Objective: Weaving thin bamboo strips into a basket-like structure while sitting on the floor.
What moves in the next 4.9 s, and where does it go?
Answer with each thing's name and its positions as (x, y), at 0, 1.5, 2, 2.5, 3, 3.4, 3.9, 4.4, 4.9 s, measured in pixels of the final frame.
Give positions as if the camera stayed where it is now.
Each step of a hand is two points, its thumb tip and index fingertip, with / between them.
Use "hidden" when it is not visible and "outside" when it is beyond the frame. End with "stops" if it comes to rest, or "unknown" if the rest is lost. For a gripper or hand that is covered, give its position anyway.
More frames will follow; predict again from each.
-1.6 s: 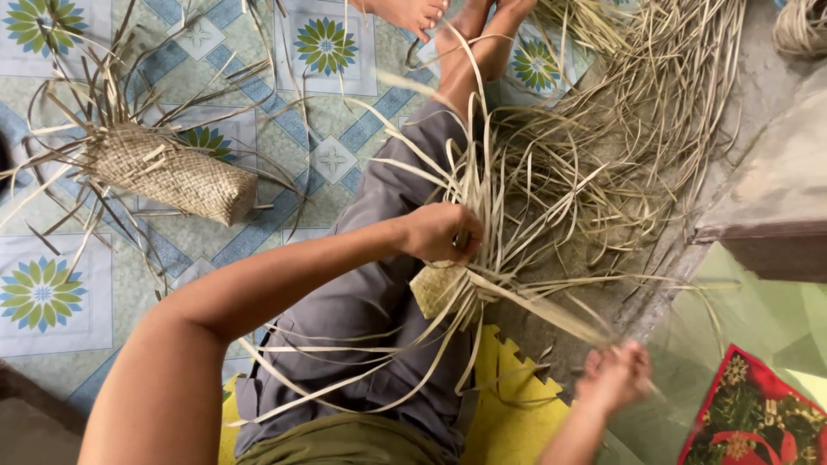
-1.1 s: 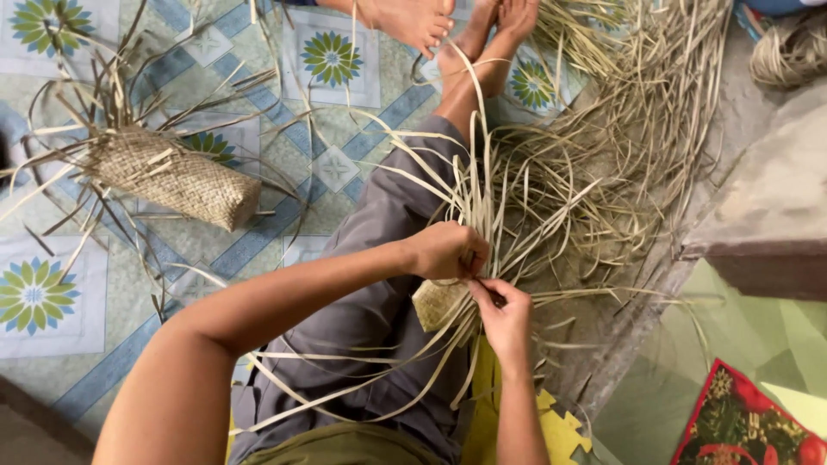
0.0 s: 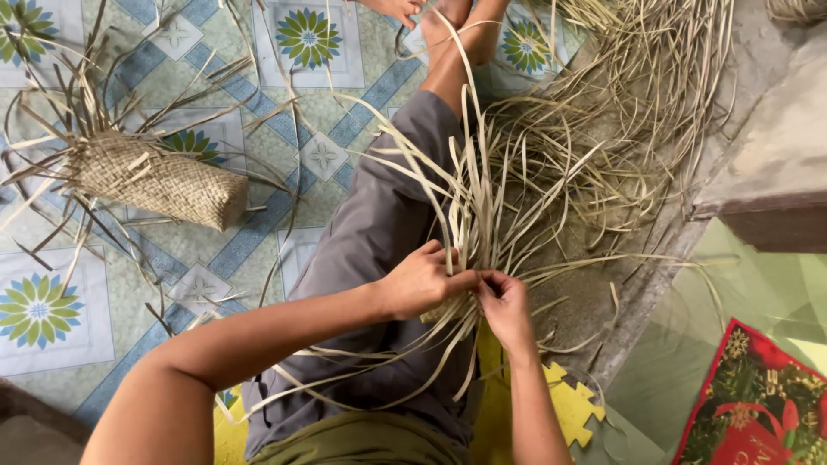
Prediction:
small pale woven basket with long loose strips: (450, 305) (442, 301) (443, 305) (444, 294) (493, 212) (444, 231) (440, 263) (438, 265) (427, 273)
left hand: (469, 280)/(465, 280) (499, 280)/(477, 260) (461, 281)/(444, 282) (458, 289)/(443, 295) (130, 276)/(118, 282) (385, 189)/(414, 200) (441, 286)/(426, 243) (483, 279)/(508, 208) (431, 255)/(442, 248)
right hand: (470, 275)/(465, 280) (460, 282)/(459, 292) (461, 283)/(456, 288) (454, 275)/(455, 283) (516, 197)/(516, 198) (476, 210)/(485, 218) (463, 251)/(468, 238) (436, 268)/(444, 250) (441, 255)/(451, 250)

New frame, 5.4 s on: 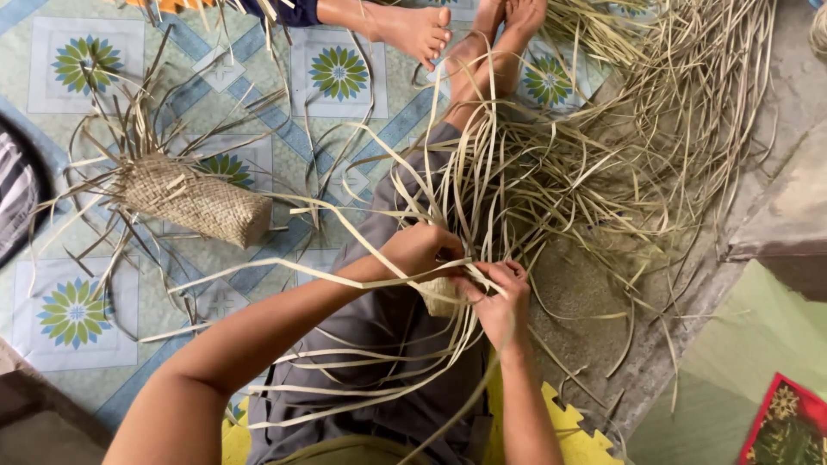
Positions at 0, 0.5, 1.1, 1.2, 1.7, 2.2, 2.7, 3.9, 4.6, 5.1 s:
left hand: (459, 274)/(463, 263) (466, 270)/(473, 263) (467, 264)/(469, 255) (472, 266)/(472, 257) (470, 262)/(467, 258) (468, 267)/(468, 264) (465, 270)/(461, 268) (464, 272)/(468, 274) (466, 278)/(456, 287) (462, 275)/(466, 270)
right hand: (457, 278)/(469, 271) (462, 270)/(467, 275) (472, 275)/(479, 274) (470, 275)/(476, 276) (466, 277)/(476, 281) (468, 279)/(475, 284) (544, 281)/(531, 283) (470, 285)/(471, 283) (470, 288)/(469, 287) (462, 286)/(464, 285)

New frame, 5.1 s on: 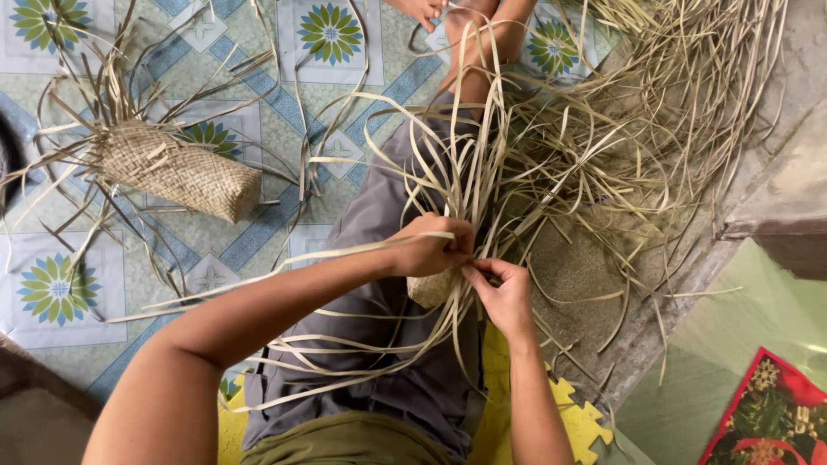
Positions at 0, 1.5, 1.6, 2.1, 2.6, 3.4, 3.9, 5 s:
left hand: (461, 258)/(465, 253) (441, 272)/(431, 267) (438, 270)/(427, 279) (433, 309)/(430, 308) (509, 17)/(523, 15) (500, 306)/(504, 297) (457, 272)/(463, 266) (452, 253)/(445, 260)
right hand: (460, 268)/(462, 268) (451, 275)/(452, 280) (457, 272)/(458, 272) (451, 272)/(457, 270) (466, 269)/(469, 273) (467, 286)/(483, 273) (440, 277)/(458, 276) (735, 389)/(746, 390)

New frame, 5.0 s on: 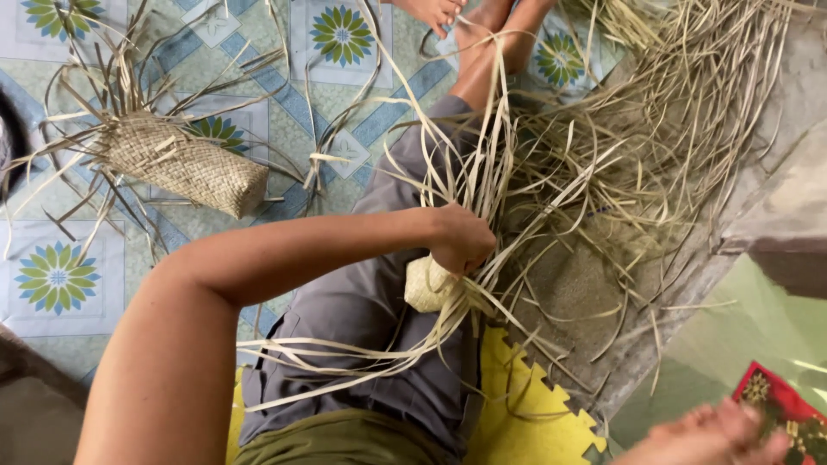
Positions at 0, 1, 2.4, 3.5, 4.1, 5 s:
small pale woven basket with long loose strips: (432, 284) (437, 290) (445, 270) (448, 287) (438, 287) (449, 283)
left hand: (453, 251)/(445, 257) (473, 268)/(470, 265) (433, 287)/(443, 245) (467, 263)/(461, 269) (449, 267)/(447, 256) (462, 267)/(463, 259)
right hand: (728, 394)/(739, 396) (469, 283)/(467, 283) (469, 265)/(469, 264) (464, 271)/(461, 274) (458, 271)/(458, 268) (464, 269)/(468, 261)

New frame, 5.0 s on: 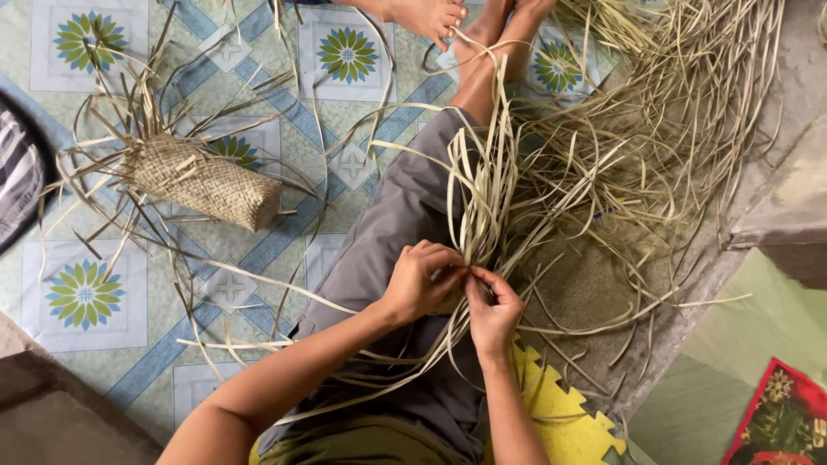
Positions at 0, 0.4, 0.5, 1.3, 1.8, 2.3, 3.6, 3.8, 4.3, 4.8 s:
left hand: (463, 276)/(464, 268) (461, 290)/(463, 283) (455, 289)/(463, 283) (471, 295)/(476, 285) (458, 269)/(453, 268) (466, 282)/(465, 274) (466, 295)/(449, 292) (465, 301)/(462, 301) (453, 290)/(444, 294) (473, 293)/(485, 283)
right hand: (466, 278)/(470, 270) (464, 278)/(471, 272) (470, 278)/(474, 274) (474, 292)/(485, 308) (712, 427)/(711, 423) (467, 286)/(470, 285) (478, 289)/(472, 293) (472, 290)/(469, 292) (466, 292)/(462, 289) (467, 299)/(464, 301)

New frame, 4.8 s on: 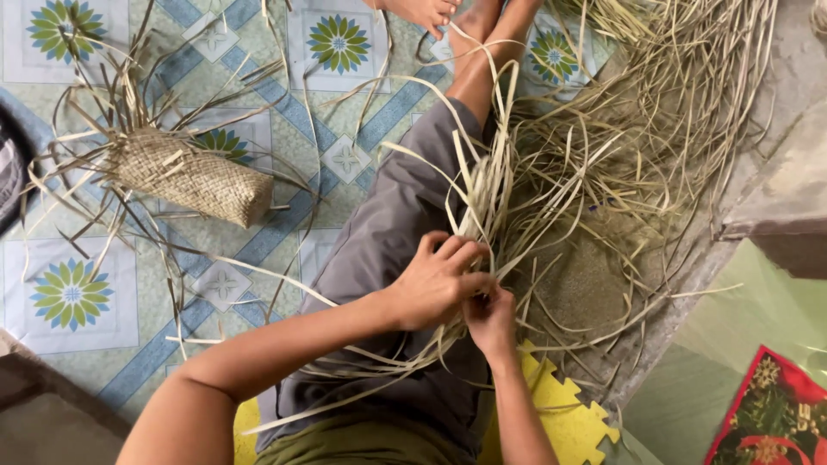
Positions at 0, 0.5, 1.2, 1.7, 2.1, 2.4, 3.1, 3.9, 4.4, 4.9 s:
small pale woven basket with long loose strips: (452, 297) (440, 280) (437, 285) (430, 279) (433, 279) (435, 279) (447, 285) (432, 283) (445, 256) (478, 100)
left hand: (470, 287)/(482, 277) (190, 193)/(107, 143) (446, 259)/(443, 253) (437, 297)/(434, 298) (51, 255)/(51, 271) (299, 251)/(310, 227) (466, 281)/(467, 277) (449, 284)/(452, 276) (472, 225)/(471, 226) (460, 27)/(449, 52)
right hand: (461, 292)/(459, 294) (466, 269)/(467, 265) (458, 272)/(456, 274) (450, 271)/(450, 273) (460, 271)/(458, 269) (456, 265)/(456, 268) (463, 271)/(465, 273) (463, 281)/(468, 284) (585, 288)/(587, 295) (617, 311)/(604, 292)

